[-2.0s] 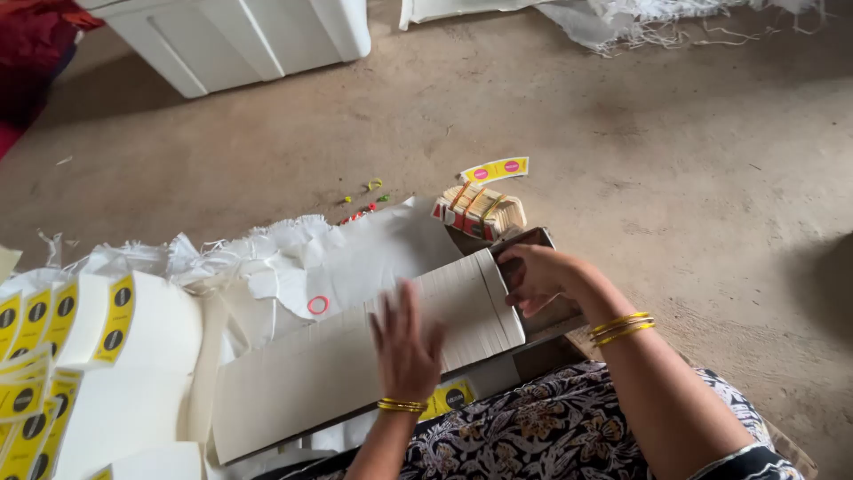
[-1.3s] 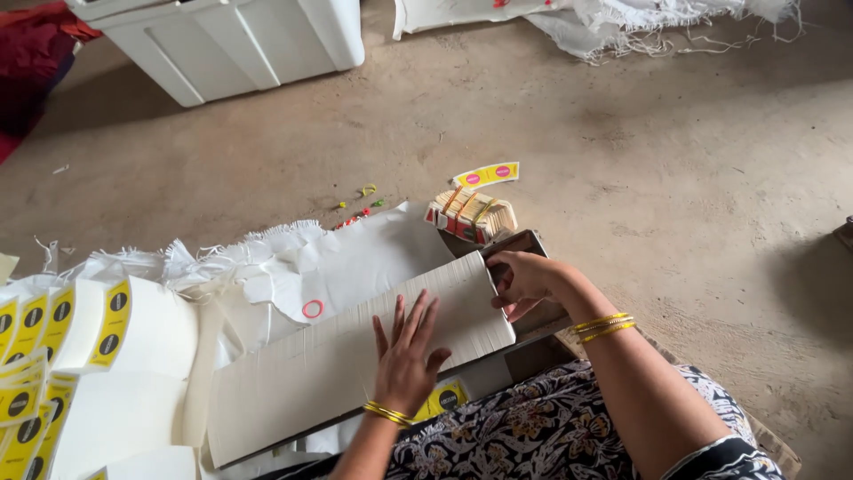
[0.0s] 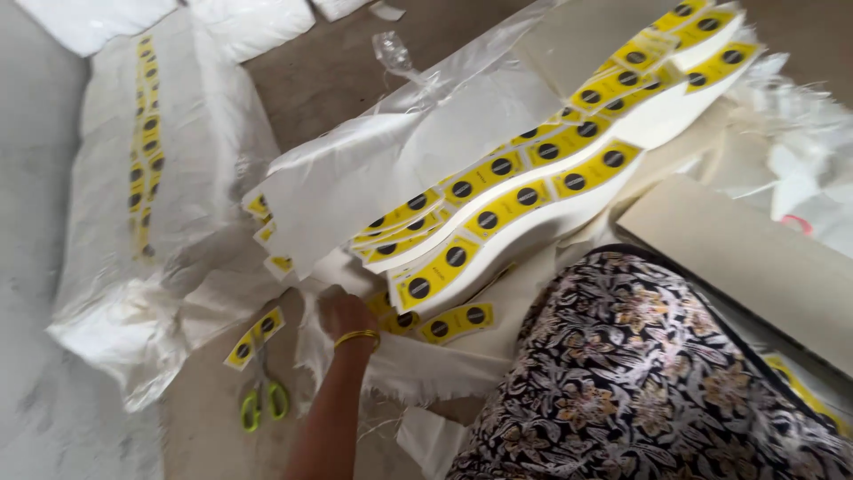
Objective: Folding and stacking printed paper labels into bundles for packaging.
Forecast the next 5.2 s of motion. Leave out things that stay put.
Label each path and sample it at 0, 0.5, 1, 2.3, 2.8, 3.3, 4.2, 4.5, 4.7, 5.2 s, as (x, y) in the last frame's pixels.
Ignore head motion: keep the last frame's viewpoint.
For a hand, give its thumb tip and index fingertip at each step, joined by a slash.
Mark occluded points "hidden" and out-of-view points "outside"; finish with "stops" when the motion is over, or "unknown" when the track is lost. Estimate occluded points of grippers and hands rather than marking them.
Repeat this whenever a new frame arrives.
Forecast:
bunch of yellow printed paper labels: hidden hidden hidden (363, 289) (605, 394) (701, 374) (694, 388) stops
left hand: (377, 296)/(378, 305) (545, 206)/(540, 211) (552, 210)/(544, 212) (356, 295)/(334, 289) (542, 382)/(554, 360) (578, 406)/(585, 398) (389, 344)/(390, 328) (388, 318)/(386, 317) (381, 324)/(378, 324) (383, 335)/(383, 326)

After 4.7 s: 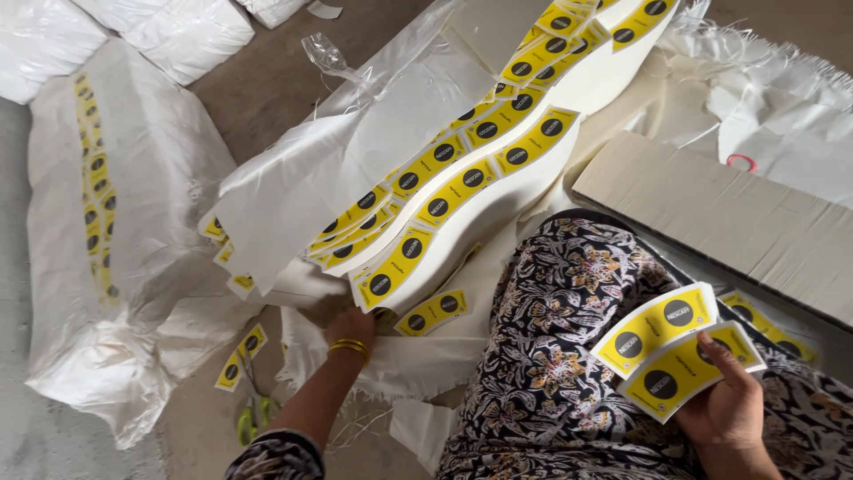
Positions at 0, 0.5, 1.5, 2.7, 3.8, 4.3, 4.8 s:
bunch of yellow printed paper labels: (673, 349) (670, 346) (682, 355) (693, 363) (804, 445) (778, 431) outside
left hand: (364, 319)/(362, 319) (367, 330)/(366, 321) (393, 331)/(376, 308) (377, 347)/(372, 326) (777, 421)/(779, 398) (716, 385)/(718, 364) outside
right hand: (706, 338)/(693, 320) (704, 336)/(692, 319) (712, 343)/(704, 325) (723, 349)/(715, 334) (839, 476)/(847, 471) outside/(842, 469) outside

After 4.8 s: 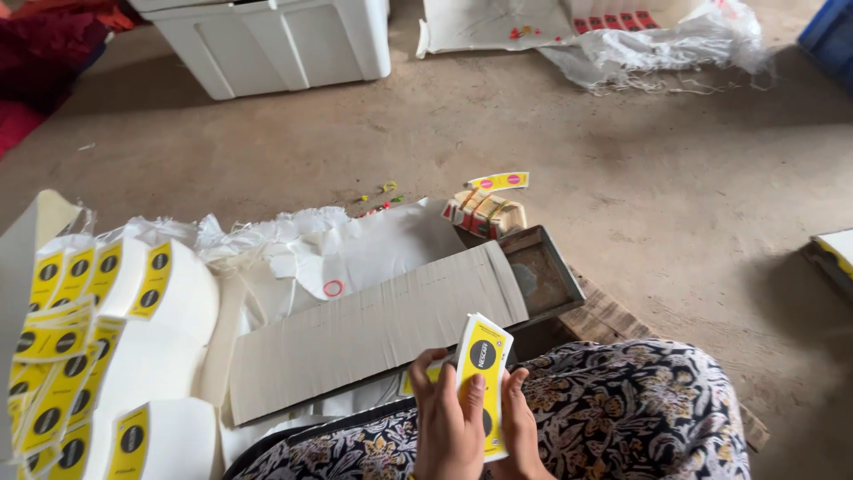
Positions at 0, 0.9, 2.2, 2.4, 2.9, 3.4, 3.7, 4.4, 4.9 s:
bunch of yellow printed paper labels: (482, 384) (659, 377) (721, 411) (714, 419) (603, 314) (522, 274) (518, 278) (523, 284) hidden
left hand: (478, 374)/(461, 370) (598, 349)/(599, 318) (680, 362)/(676, 349) (695, 379)/(683, 356) (579, 299)/(595, 273) (475, 312)/(467, 293) (536, 317)/(511, 271) (544, 306)/(512, 259) (533, 300)/(503, 253)
right hand: (513, 377)/(481, 365) (717, 417)/(701, 350) (831, 422)/(783, 360) (728, 443)/(730, 407) (618, 323)/(618, 325) (527, 272)/(531, 272) (531, 278)/(515, 255) (523, 281)/(511, 254) (513, 286)/(514, 256)

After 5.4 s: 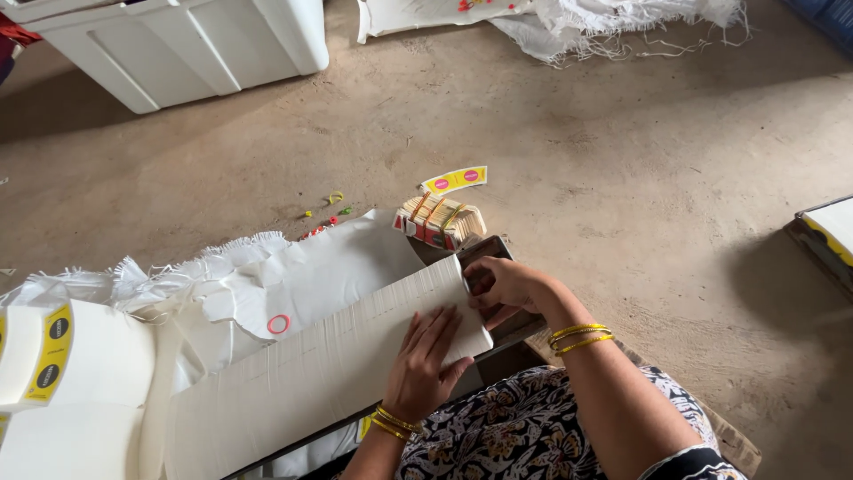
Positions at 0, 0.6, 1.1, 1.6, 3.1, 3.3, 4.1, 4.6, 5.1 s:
stack of yellow printed paper labels: (53, 352) (53, 352) (53, 352) (53, 352) (35, 294) (37, 293) (42, 248) (336, 354) (615, 416)
left hand: (471, 361)/(457, 315) (384, 324)/(389, 313) (108, 356)/(98, 354) (89, 284)/(94, 290) (36, 275)/(15, 240) (46, 272)/(21, 240) (24, 272)/(14, 251) (315, 362)/(321, 324) (578, 426)/(586, 381)
right hand: (470, 306)/(463, 277) (470, 259)/(461, 242) (487, 240)/(484, 222) (249, 265)/(250, 266) (63, 270)/(65, 256) (70, 266)/(73, 259) (95, 228)/(111, 216) (363, 361)/(353, 289) (673, 457)/(638, 386)

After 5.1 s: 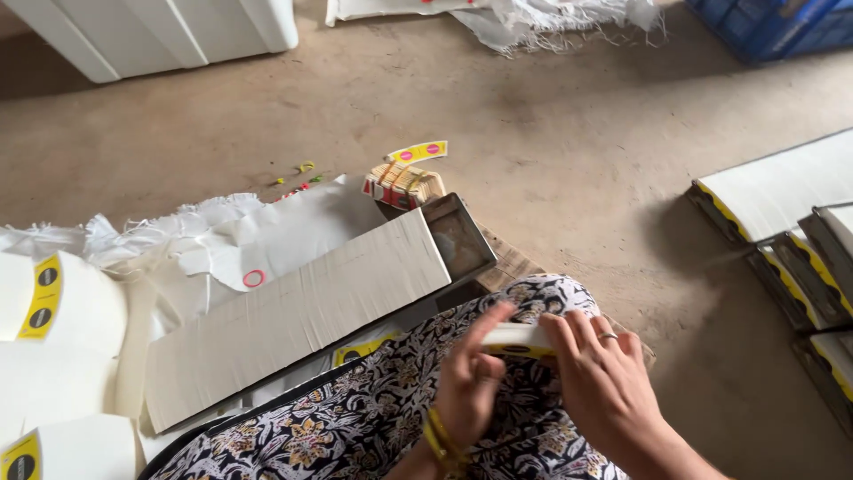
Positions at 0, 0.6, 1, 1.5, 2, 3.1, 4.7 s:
stack of yellow printed paper labels: (526, 340) (543, 341) (563, 358) (517, 288) (442, 240) (442, 251) hidden
left hand: (495, 347)/(505, 315) (476, 370)/(486, 310) (570, 377)/(548, 304) (498, 283)/(512, 266) (390, 255)/(373, 208) (463, 301)/(430, 244) (115, 303)/(95, 298)
right hand: (569, 367)/(544, 314) (573, 370)/(551, 315) (571, 371)/(562, 324) (541, 309)/(537, 286) (453, 238)/(462, 227) (456, 254)/(429, 225) unknown

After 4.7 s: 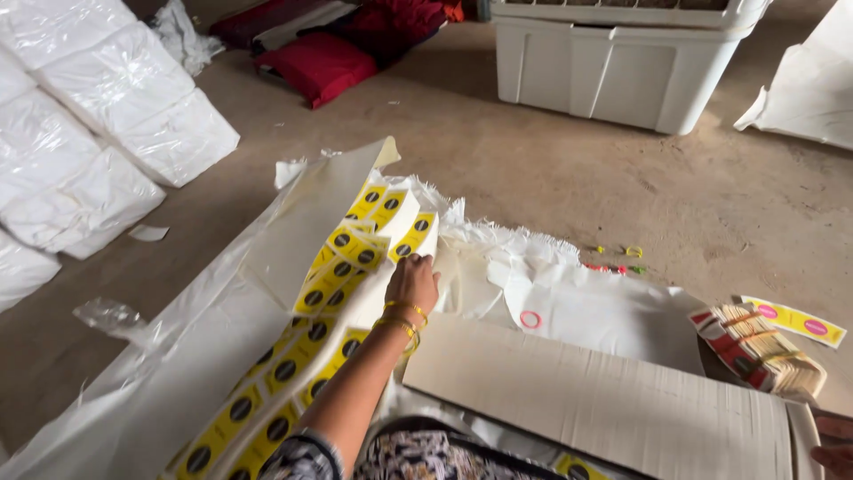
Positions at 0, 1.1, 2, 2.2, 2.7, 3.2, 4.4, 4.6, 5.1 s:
stack of yellow printed paper labels: (413, 237) (424, 235) (429, 237) (429, 233) (432, 234) (428, 236) outside outside outside
left hand: (439, 275)/(431, 263) (433, 202)/(428, 181) (422, 220)/(412, 172) (424, 203)/(413, 171) (418, 193)/(413, 171) (416, 194)/(413, 173) outside outside outside

